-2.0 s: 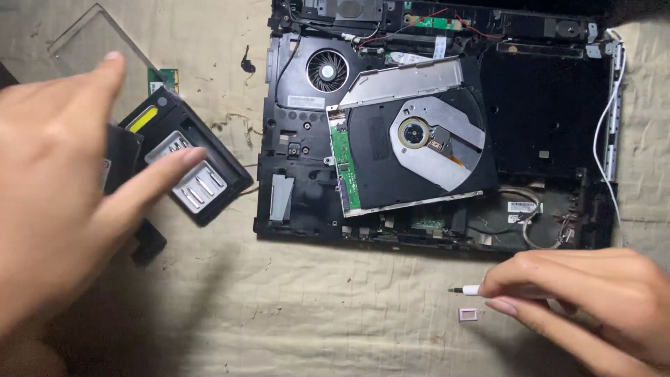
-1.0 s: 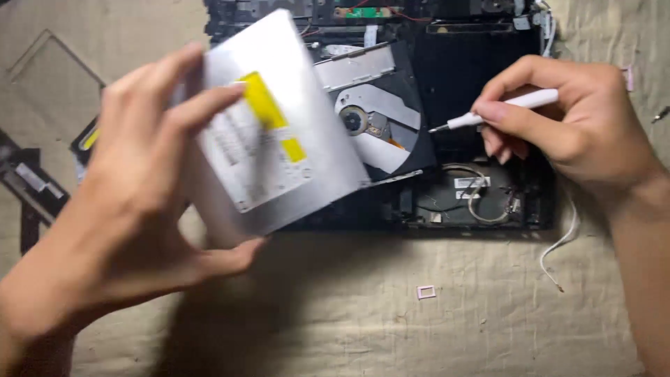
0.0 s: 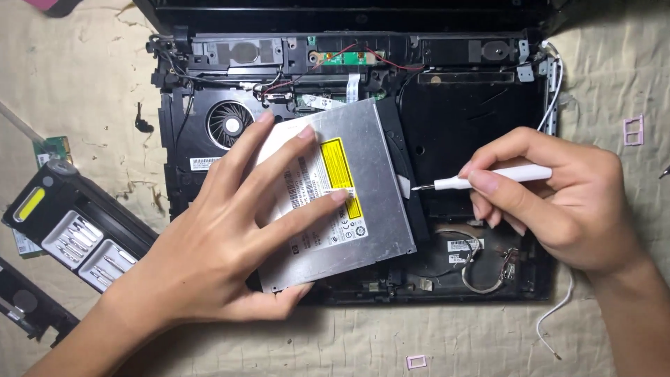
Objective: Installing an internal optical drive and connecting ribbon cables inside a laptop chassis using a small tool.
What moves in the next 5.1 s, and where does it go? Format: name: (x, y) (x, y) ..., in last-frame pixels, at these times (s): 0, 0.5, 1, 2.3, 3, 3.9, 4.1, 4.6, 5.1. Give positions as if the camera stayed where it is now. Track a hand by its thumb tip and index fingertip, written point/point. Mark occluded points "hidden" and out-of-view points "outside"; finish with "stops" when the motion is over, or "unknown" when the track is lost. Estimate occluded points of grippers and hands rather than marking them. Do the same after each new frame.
white precision screwdriver: (487, 179) (482, 179) (481, 184) (452, 218) (446, 207) (535, 245) (608, 226) (572, 164) (553, 146)
silver drive cover with yellow label: (327, 196) (324, 195) (325, 205) (323, 209) (321, 216) (379, 283) (425, 226) (459, 187) (471, 192)
black optical drive body: (404, 173) (404, 173) (404, 173) (404, 173) (394, 171) (508, 220) (586, 178) (561, 132) (455, 167)
left hand: (315, 290)/(342, 198) (313, 290)/(351, 214) (316, 290)/(357, 218) (331, 286)/(362, 228) (312, 166)/(301, 140) (353, 330)/(344, 280) (319, 285)/(289, 297) (368, 349)/(362, 285) (363, 363)/(335, 329)
right hand: (478, 177)/(471, 183) (473, 178)/(467, 182) (473, 177)/(458, 184) (389, 250)/(427, 231) (390, 245)/(431, 224) (441, 255)/(447, 233) (497, 213)/(515, 214) (514, 161)/(523, 183) (512, 157)/(533, 185)

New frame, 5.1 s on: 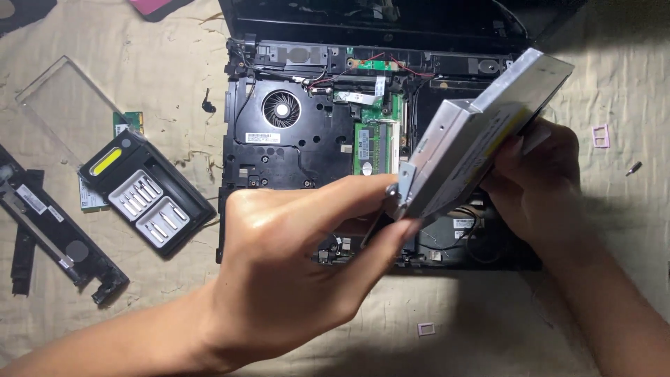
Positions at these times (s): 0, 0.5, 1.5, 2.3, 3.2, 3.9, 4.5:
white precision screwdriver: (536, 134) (531, 136) (520, 140) (523, 138) (531, 126) (531, 129) hidden
silver drive cover with yellow label: (476, 147) (478, 163) (428, 138) (437, 141) (439, 114) (429, 121) (418, 136)
black optical drive body: (461, 147) (468, 160) (520, 110) (523, 109) (521, 102) (520, 96) (508, 144)
left hand: (409, 224)/(393, 193) (439, 246)/(394, 245) (365, 173)/(332, 188) (382, 185)/(344, 194) (391, 192)/(337, 235) (384, 164)/(364, 175) (352, 149)/(353, 153)
right hand: (505, 143)/(523, 167) (491, 167)/(495, 165) (482, 138)/(480, 150) (490, 139)/(465, 115) (500, 120)/(502, 133) (495, 123)/(492, 130) (518, 112)/(504, 143)

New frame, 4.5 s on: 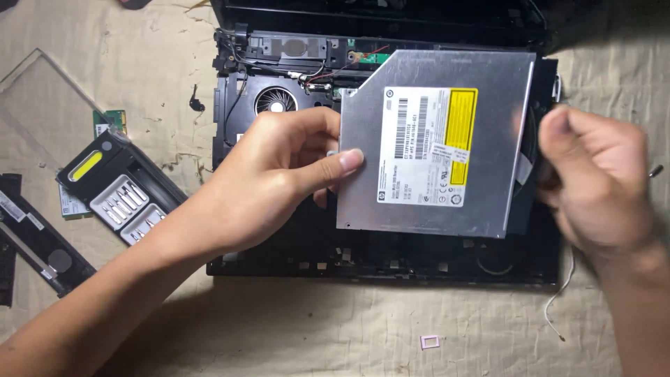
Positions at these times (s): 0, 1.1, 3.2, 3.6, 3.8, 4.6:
white precision screwdriver: hidden (577, 105) hidden (590, 97) (595, 99) (600, 100)
silver drive cover with yellow label: (431, 141) (402, 148) stops
black optical drive body: (532, 152) (476, 160) stops
left hand: (361, 160)/(362, 164) (355, 173)/(350, 154) (108, 113)/(109, 113) (145, 134)/(130, 140) (129, 132)/(136, 142) (145, 115)/(139, 124)
right hand: (545, 117)/(526, 150) (551, 85)/(559, 108) (570, 78)/(553, 103) (568, 82)/(565, 97) (569, 81)/(568, 100) (568, 78)/(574, 99)

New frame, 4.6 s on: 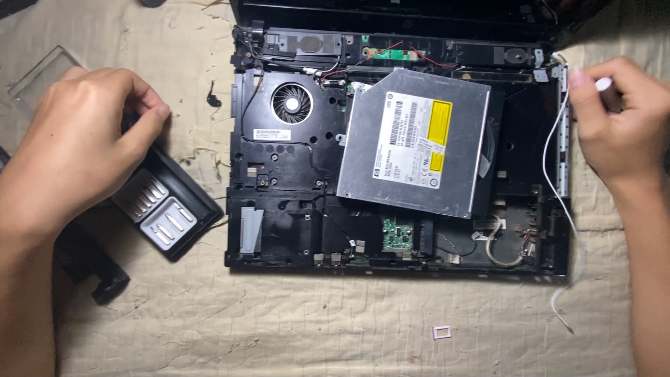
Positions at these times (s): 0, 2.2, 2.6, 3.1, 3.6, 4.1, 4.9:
white precision screwdriver: (607, 93) (573, 86) (563, 84) (570, 77) (564, 74) (553, 79) (553, 80)
left hand: (159, 110)/(153, 118) (166, 60)/(142, 53) (251, 113)/(248, 61) (243, 112)/(250, 63) (257, 105)/(248, 74) (257, 100)/(245, 64) (271, 89)/(252, 58)
right hand: (575, 72)/(581, 93) (528, 61)/(527, 47) (519, 62)/(517, 53) (520, 55)/(523, 55) (521, 54)/(529, 56) (523, 58)/(533, 61) (525, 58)/(535, 65)

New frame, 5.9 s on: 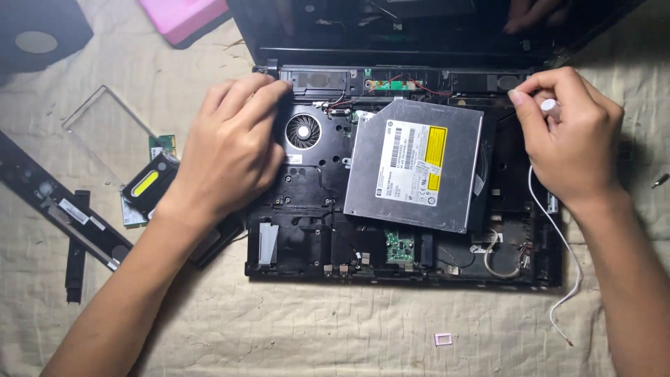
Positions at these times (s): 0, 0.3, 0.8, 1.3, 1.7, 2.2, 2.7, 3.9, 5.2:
white precision screwdriver: (550, 108) (548, 106) (549, 106) (495, 148) (410, 218) (409, 255) (428, 272) (551, 182) (411, 206)
left hand: (274, 141)/(277, 97) (276, 132)/(283, 105) (279, 124)/(277, 109) (380, 152)/(386, 139) (372, 183)/(371, 201) (375, 212)/(373, 214) (359, 200)/(362, 210) (367, 177)/(366, 194) (374, 196)/(375, 215)
right hand: (518, 89)/(527, 94) (517, 88)/(524, 92) (519, 87)/(526, 92) (449, 134)/(457, 141) (385, 194)/(389, 193) (397, 223)/(394, 203) (386, 214)/(389, 192) (497, 199)/(484, 178) (401, 227)/(416, 211)

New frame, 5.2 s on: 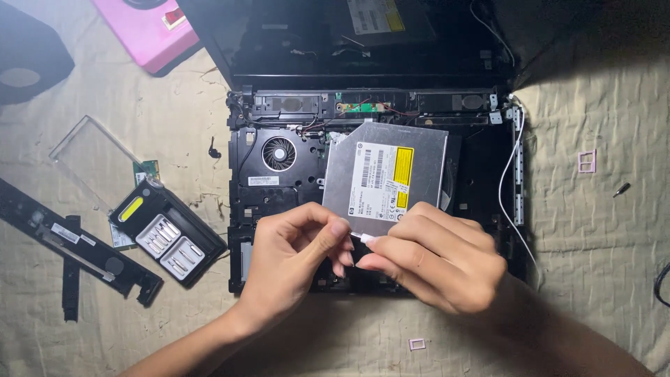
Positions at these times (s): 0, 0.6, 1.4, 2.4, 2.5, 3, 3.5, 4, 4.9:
white precision screwdriver: (372, 240) (371, 238) (457, 249) (425, 215) (425, 216) (467, 236) (446, 210) (456, 214) (482, 252)
left hand: (344, 223)/(347, 239) (346, 222)/(346, 241) (374, 254)/(369, 230) (372, 234)/(388, 206) (371, 235)/(388, 207) (375, 239)/(385, 212) (387, 225)/(403, 195) (393, 231)/(397, 194) (392, 223)/(397, 198)
right hand: (362, 260)/(376, 244) (362, 255)/(371, 235) (429, 258)/(451, 249) (403, 231)/(412, 214) (402, 231)/(413, 216) (439, 241)/(447, 228) (431, 218)/(431, 206) (445, 214)/(444, 210) (475, 247)/(475, 241)

